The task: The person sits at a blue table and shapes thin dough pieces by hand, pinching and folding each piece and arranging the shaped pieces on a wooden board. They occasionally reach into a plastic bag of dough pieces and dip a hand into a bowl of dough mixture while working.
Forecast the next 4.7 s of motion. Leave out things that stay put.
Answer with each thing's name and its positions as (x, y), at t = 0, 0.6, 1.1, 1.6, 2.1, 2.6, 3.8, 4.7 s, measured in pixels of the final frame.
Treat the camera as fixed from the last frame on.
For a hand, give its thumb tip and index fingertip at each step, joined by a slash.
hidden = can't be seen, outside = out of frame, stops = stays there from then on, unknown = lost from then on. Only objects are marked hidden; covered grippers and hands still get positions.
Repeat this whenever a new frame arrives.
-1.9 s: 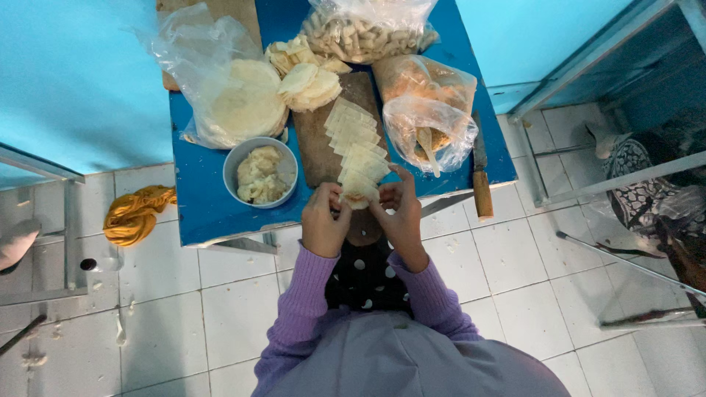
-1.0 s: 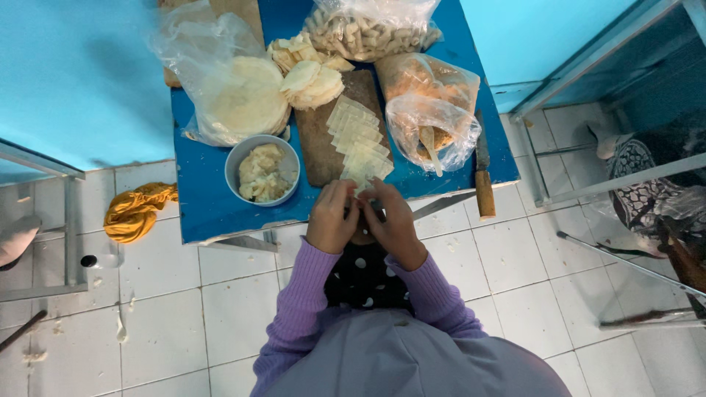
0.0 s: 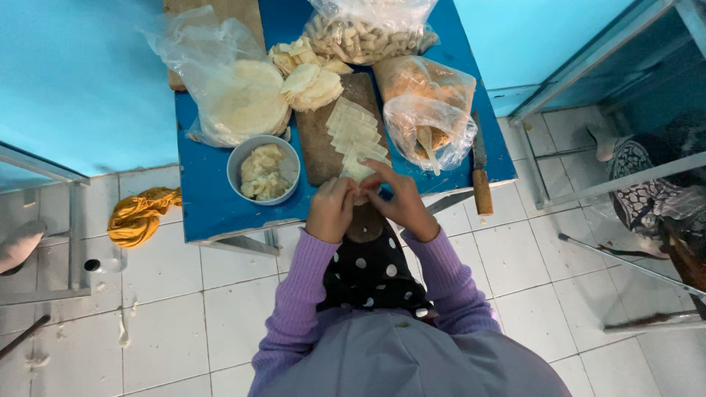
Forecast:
thin dough wrapper: (357, 182) (356, 179) (351, 173) (350, 174) (349, 173) (367, 155) hidden hidden
left hand: (354, 191)/(353, 187) (353, 197)/(352, 191) (349, 189)/(348, 184) (346, 186)/(346, 181) (344, 182)/(342, 173) (347, 183)/(339, 159) (349, 188)/(339, 178) (348, 195)/(335, 184)
right hand: (367, 192)/(362, 160) (366, 196)/(358, 161) (365, 188)/(353, 159) (357, 184)/(350, 162) (358, 178)/(347, 154) (371, 155)/(381, 120) (425, 111)/(442, 77) (435, 160)/(447, 145)

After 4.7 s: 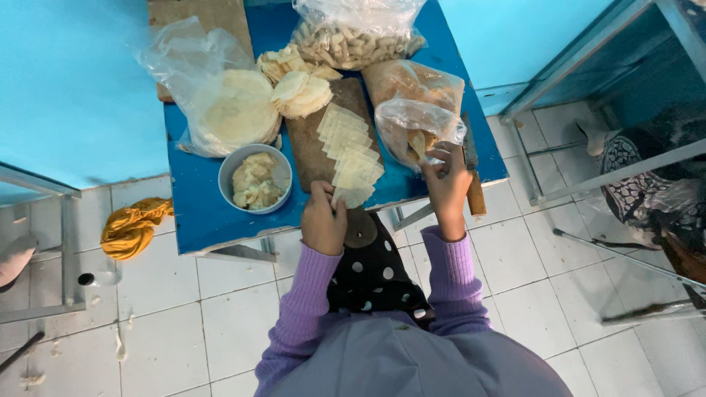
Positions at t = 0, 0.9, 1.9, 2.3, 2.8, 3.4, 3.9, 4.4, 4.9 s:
small plastic spoon: (421, 151) (430, 162) (361, 194) (361, 194) (386, 183) (424, 157) stops
left hand: (341, 200)/(329, 189) (338, 203)/(327, 188) (342, 196)/(327, 184) (345, 198)/(326, 180) (336, 204)/(323, 184) (339, 203)/(333, 190) (344, 205)/(344, 202) stops
right hand: (427, 161)/(439, 147) (457, 175)/(472, 164) (392, 201)/(401, 191) (393, 202)/(401, 192) (417, 188)/(428, 180) (368, 203)/(381, 178) (362, 201)/(377, 174) (355, 215)/(361, 183) (355, 207)/(355, 174)

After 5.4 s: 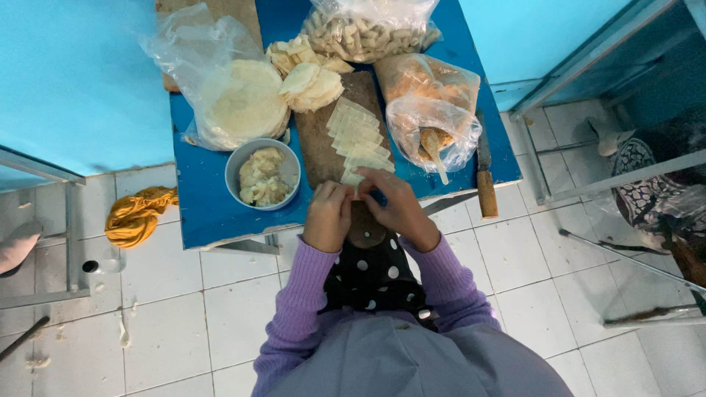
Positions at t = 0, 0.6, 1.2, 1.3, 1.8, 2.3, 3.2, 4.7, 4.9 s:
left hand: (347, 198)/(349, 193) (351, 195)/(351, 191) (348, 190)/(345, 183) (345, 189)/(345, 184) (337, 173)/(336, 161) (368, 188)/(351, 160) (361, 190)/(353, 173) (342, 190)/(338, 179) (344, 188)/(337, 175)
right hand: (366, 198)/(357, 170) (363, 195)/(355, 165) (360, 189)/(351, 165) (360, 186)/(351, 164) (362, 179)/(351, 155) (372, 185)/(370, 150) (394, 171)/(381, 127) (460, 161)/(465, 147) (470, 165)/(478, 155)

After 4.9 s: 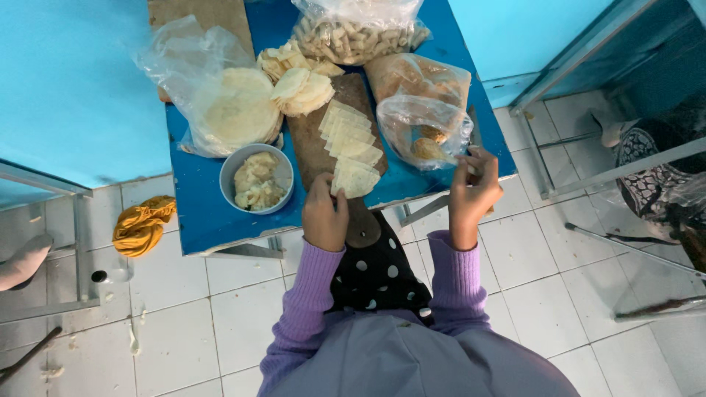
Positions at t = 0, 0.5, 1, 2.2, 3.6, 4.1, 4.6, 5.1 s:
small plastic spoon: (440, 154) (366, 179) (364, 178) (365, 179) (425, 151) stops
left hand: (340, 189)/(332, 177) (335, 188)/(328, 182) (338, 192)/(332, 191) (344, 185)/(333, 176) (339, 190)/(341, 183) (348, 196)/(350, 188) (350, 195)/(349, 190) (343, 189)/(344, 179)
right hand: (465, 162)/(473, 151) (390, 180)/(398, 167) (391, 181)/(401, 171) (394, 183)/(403, 173) (372, 187)/(388, 163) (363, 190)/(372, 175) (366, 198)/(360, 177) (359, 186)/(356, 160)

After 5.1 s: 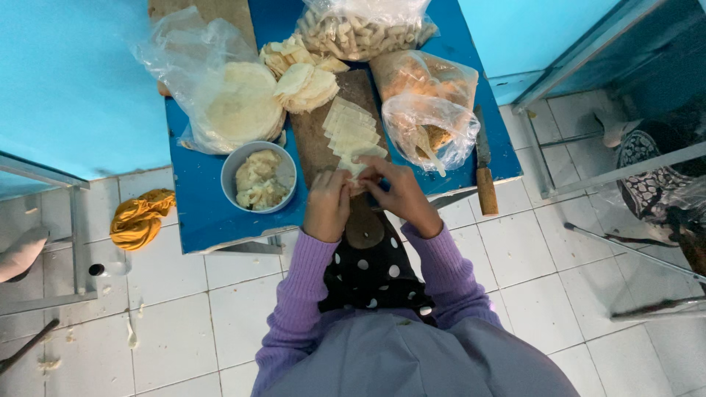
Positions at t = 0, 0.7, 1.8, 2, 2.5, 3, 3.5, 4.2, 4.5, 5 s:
thin dough wrapper: (353, 175) (349, 171) (346, 157) (354, 164) (367, 186) (371, 179) hidden hidden hidden hidden
left hand: (345, 187)/(347, 178) (348, 183)/(347, 179) (335, 171)/(335, 156) (353, 177)/(344, 157) (364, 185)/(366, 176) (356, 189)/(349, 172) (348, 187)/(340, 173) (341, 184)/(335, 181) (340, 192)/(333, 188) (340, 194)/(333, 186)
right hand: (362, 184)/(359, 158) (360, 179)/(348, 152) (357, 161)/(356, 140) (366, 170)/(371, 133) (374, 188)/(373, 147) (374, 187)/(381, 140) (418, 86)/(452, 40) (444, 156)/(451, 141) (461, 167)/(466, 151) (450, 161)/(451, 150)

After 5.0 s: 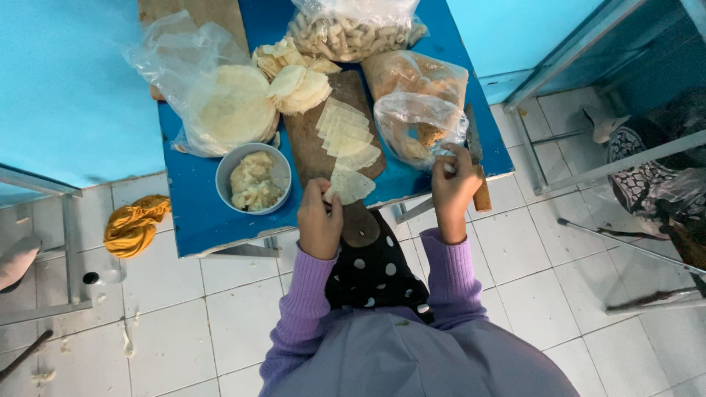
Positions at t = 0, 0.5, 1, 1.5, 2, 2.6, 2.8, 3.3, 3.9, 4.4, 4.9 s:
small plastic spoon: (426, 154) (417, 165) (363, 187) (422, 147) (431, 159) stops
thin dough wrapper: (349, 186) (347, 186) (348, 187) (352, 186) (350, 183) (342, 180) (344, 181) (343, 177) (342, 170) (338, 168) (332, 166)
left hand: (336, 195)/(328, 187) (336, 197)/(326, 184) (334, 193)/(323, 181) (338, 190)/(334, 182) (346, 198)/(346, 188) (347, 199)/(346, 190) (348, 209)/(345, 191) (343, 192)/(344, 188) (343, 188)/(341, 184) (340, 184)/(338, 180) (335, 179)/(336, 170)
right hand: (444, 160)/(444, 148) (439, 170)/(447, 161) (387, 191)/(392, 186) (432, 165)/(448, 150) (366, 192)/(382, 168) (364, 201)/(355, 178) (359, 195)/(355, 172) (357, 188)/(352, 166) (355, 186)/(347, 153) (352, 182)/(343, 160) (349, 176)/(340, 155)

